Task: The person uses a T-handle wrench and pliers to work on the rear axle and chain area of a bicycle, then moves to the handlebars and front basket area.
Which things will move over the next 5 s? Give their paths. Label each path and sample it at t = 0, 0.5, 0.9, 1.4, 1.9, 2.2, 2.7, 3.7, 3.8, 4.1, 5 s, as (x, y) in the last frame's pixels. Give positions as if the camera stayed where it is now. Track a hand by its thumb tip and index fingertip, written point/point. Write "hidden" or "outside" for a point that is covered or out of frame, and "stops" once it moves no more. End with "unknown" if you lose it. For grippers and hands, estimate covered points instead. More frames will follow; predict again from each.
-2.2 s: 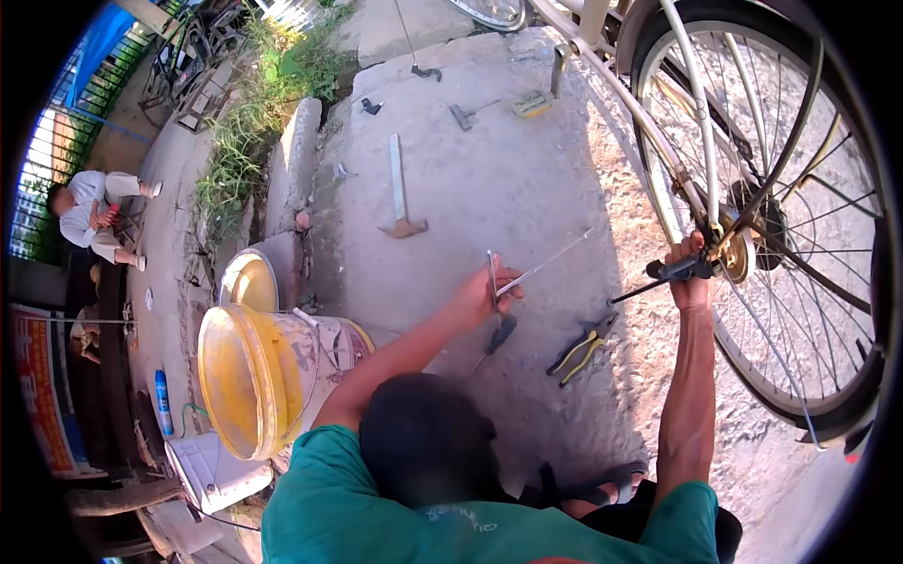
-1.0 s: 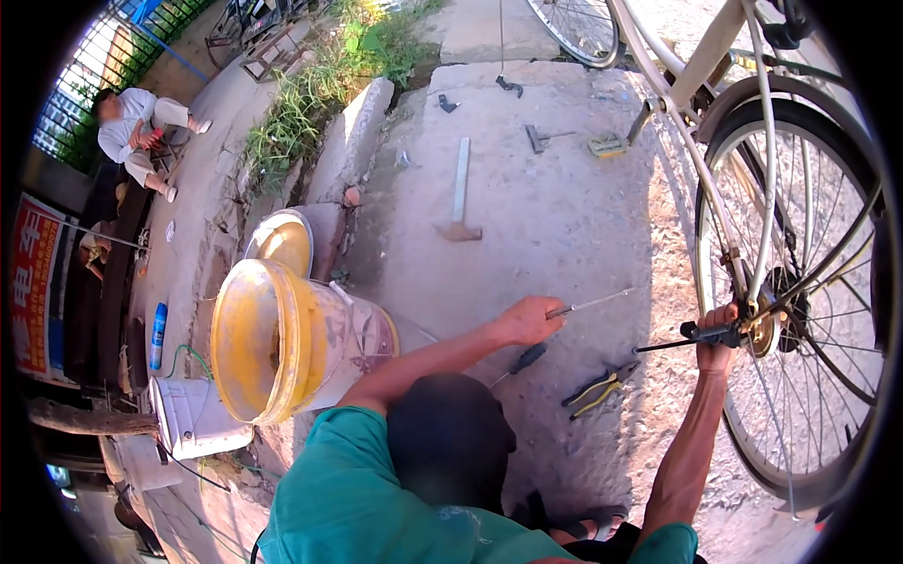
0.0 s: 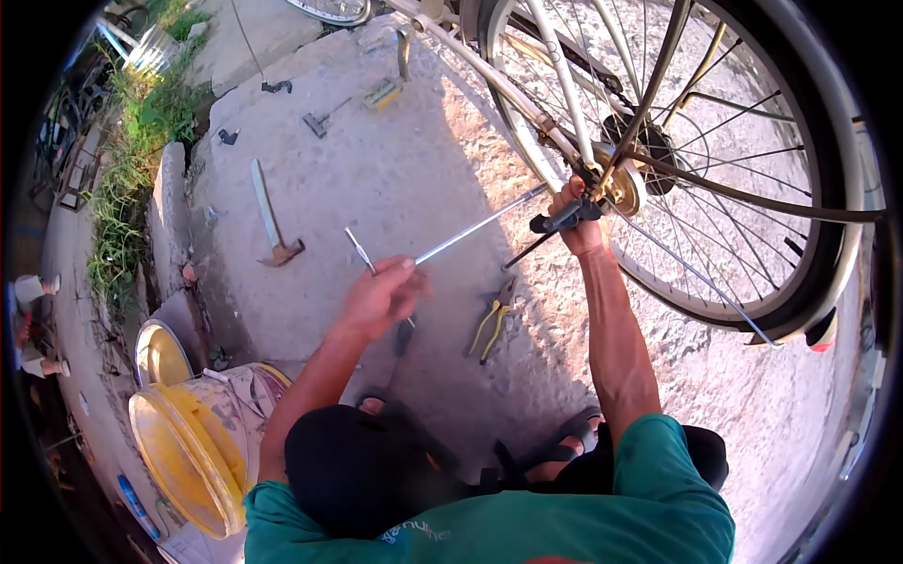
silver T-handle wrench: (463, 234) (481, 211) (483, 213) (489, 227) (486, 224) (485, 221) (489, 221) (494, 221) (493, 218) (495, 218) (447, 267)
left hand: (403, 262)/(424, 269) (418, 242)/(440, 251) (423, 242)/(447, 253) (450, 270)/(446, 260) (436, 271)/(431, 263) (424, 284)/(418, 284) (429, 289)/(427, 258) (414, 258)/(428, 256) (414, 258)/(428, 256) (419, 261)/(430, 256) (384, 283)/(388, 273)

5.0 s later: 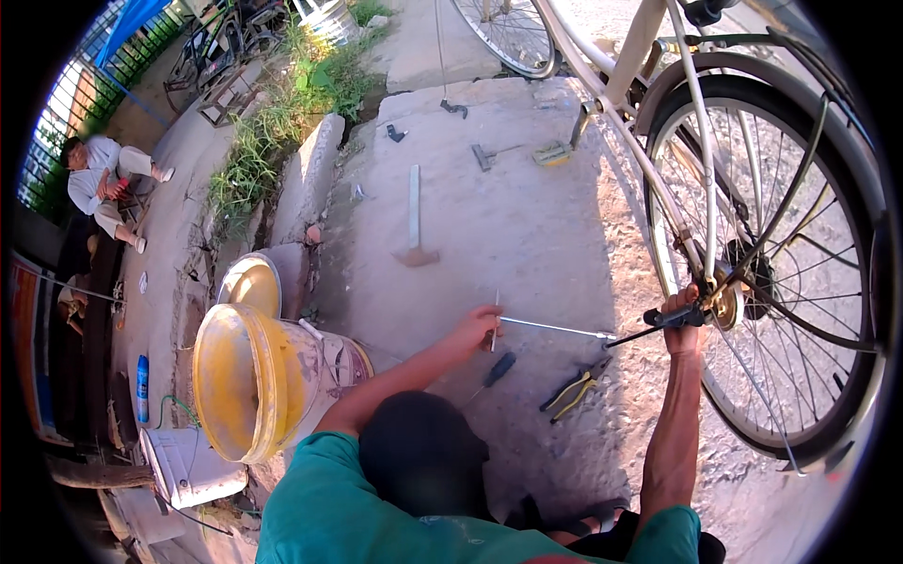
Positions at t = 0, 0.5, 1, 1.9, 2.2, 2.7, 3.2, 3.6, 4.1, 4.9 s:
silver T-handle wrench: (553, 327) (550, 326) (552, 322) (553, 327) (552, 329) (598, 332) stops
left hand: (496, 319)/(502, 312) (496, 329)/(499, 314) (492, 323)/(495, 305) (503, 334)/(503, 323) (509, 318)/(507, 305) (628, 253)/(627, 220) (678, 280)/(670, 227) (681, 277)/(672, 232) stops

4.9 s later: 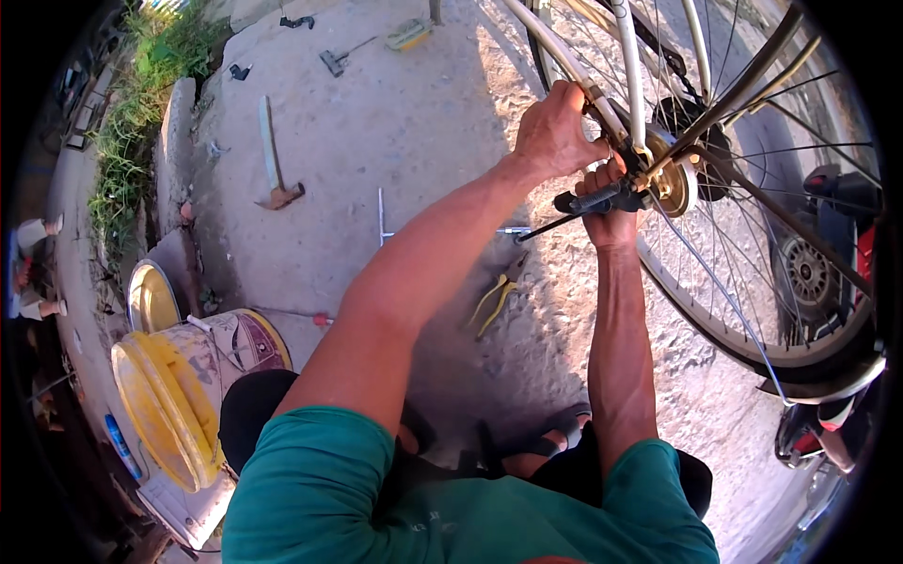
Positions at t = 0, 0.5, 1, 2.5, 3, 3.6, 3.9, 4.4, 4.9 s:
yellow and black pliers: (498, 292) (498, 292) (498, 292) (580, 295) (604, 244) (601, 247) (596, 287) (608, 304) (619, 224)
right hand: (618, 160)/(615, 183) (612, 159)/(601, 157) (576, 227)/(568, 228) (592, 327)/(591, 315) (615, 301)/(602, 264) (602, 294)/(587, 264) (609, 332)/(585, 304) (597, 333)/(594, 318) (605, 273)/(600, 238)

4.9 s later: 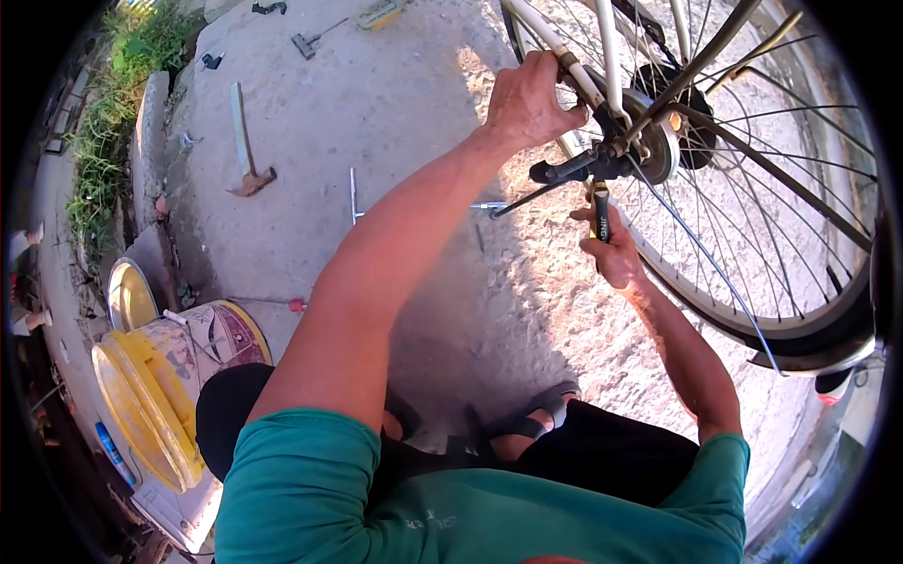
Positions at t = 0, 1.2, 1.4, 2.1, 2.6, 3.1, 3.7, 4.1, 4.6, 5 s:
silver T-handle wrench: (480, 206) (480, 206) (480, 206) (480, 206) (480, 206) (480, 206) (428, 209) (416, 204) (398, 203) (427, 165)
yellow and black pliers: (600, 197) (610, 181) (610, 185) (609, 181) (613, 185) (596, 182) stops
left hand: (582, 115)/(554, 74) (583, 115)/(551, 79) (581, 112)/(549, 75) (574, 111)/(551, 73) (580, 110)/(553, 75) (508, 107)/(508, 68) (368, 217)/(373, 215) (357, 231)/(357, 226) (327, 212)/(360, 221) (349, 202)/(376, 215)
right hand: (586, 248)/(580, 212) (596, 218)/(600, 200) (599, 219)/(604, 198) (606, 213)/(614, 185) (610, 216)/(618, 188) (600, 211)/(612, 184) (595, 217)/(608, 183) (595, 217)/(607, 180) (591, 216)/(603, 186) (589, 215)/(607, 189)

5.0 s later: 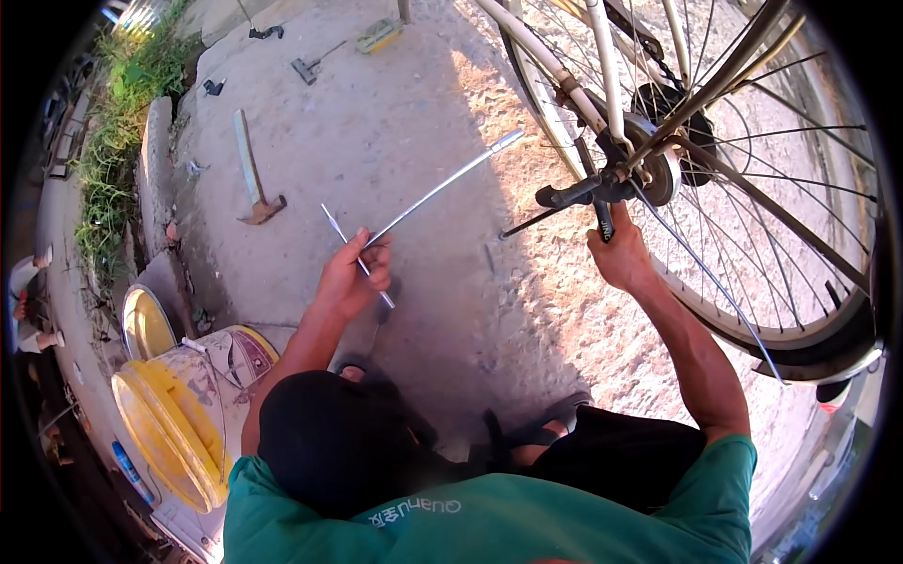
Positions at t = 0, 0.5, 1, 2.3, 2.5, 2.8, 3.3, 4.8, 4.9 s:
silver T-handle wrench: (435, 192) (476, 178) (481, 177) (482, 185) (486, 190) (492, 201) (502, 201) (481, 201) (480, 202)
left hand: (360, 230)/(387, 242) (392, 205)/(423, 219) (393, 208)/(425, 222) (402, 222)/(429, 229) (412, 230)/(441, 238) (438, 261)/(443, 242) (444, 275)/(452, 237) (426, 264)/(435, 252) (426, 260)/(439, 252)

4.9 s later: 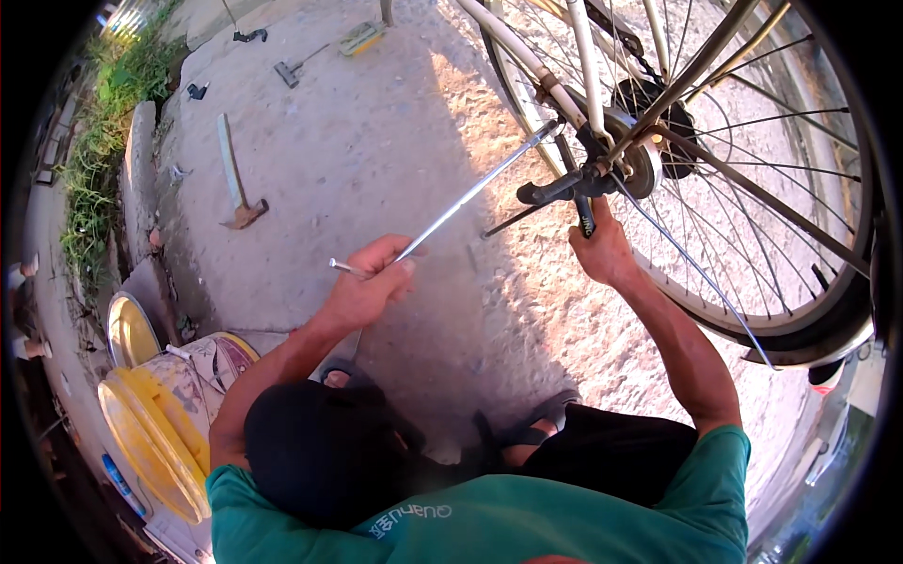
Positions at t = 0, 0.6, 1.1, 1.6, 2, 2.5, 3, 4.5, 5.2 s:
silver T-handle wrench: (463, 200) (473, 197) (474, 206) (479, 200) (472, 206) (471, 203) (482, 204) (459, 199) (479, 202)
yellow and black pliers: (578, 193) (581, 195) (579, 196) (580, 194) (579, 194) (580, 194) (579, 193) (551, 259) (541, 342)
left hand: (409, 260)/(422, 252) (411, 256)/(434, 250) (432, 265)/(445, 263) (428, 270)/(426, 248) (420, 269)/(430, 263) (421, 258)/(434, 259) (437, 268)/(441, 266) (421, 252)/(423, 241) (436, 259)/(433, 250)
right hand: (576, 228)/(591, 202) (577, 229)/(591, 205) (577, 228)/(592, 208) (578, 227)/(592, 204) (576, 228)/(594, 202) (576, 228)/(592, 207) (574, 228)/(590, 208) (550, 290)/(558, 278) (357, 321)/(337, 300)

